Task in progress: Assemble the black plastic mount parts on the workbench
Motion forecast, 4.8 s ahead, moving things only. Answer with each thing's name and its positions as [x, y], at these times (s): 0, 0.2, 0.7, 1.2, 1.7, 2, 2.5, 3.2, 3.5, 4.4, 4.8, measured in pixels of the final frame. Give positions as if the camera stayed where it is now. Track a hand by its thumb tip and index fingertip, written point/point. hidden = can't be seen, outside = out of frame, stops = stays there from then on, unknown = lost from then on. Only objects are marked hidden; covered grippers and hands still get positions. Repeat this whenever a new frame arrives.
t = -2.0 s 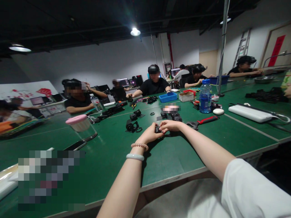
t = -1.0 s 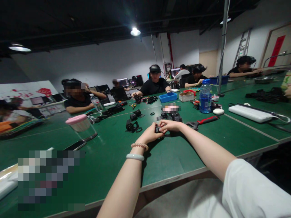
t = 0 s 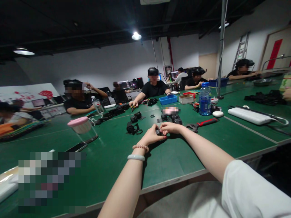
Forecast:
left hand: [165, 138]/[160, 130] [166, 138]/[161, 130] [165, 137]/[161, 129] [166, 136]/[162, 130] [163, 137]/[161, 131] [162, 137]/[159, 131] [157, 134]/[159, 132] [159, 137]/[160, 128] [162, 139]/[161, 131] stops
right hand: [161, 131]/[161, 130] [160, 131]/[161, 130] [161, 131]/[161, 131] [161, 130]/[161, 131] [161, 130]/[161, 131] [161, 130]/[161, 131] [161, 130]/[161, 130] [160, 130]/[160, 130] [160, 130]/[160, 130] [163, 136]/[158, 129] [162, 138]/[159, 130]

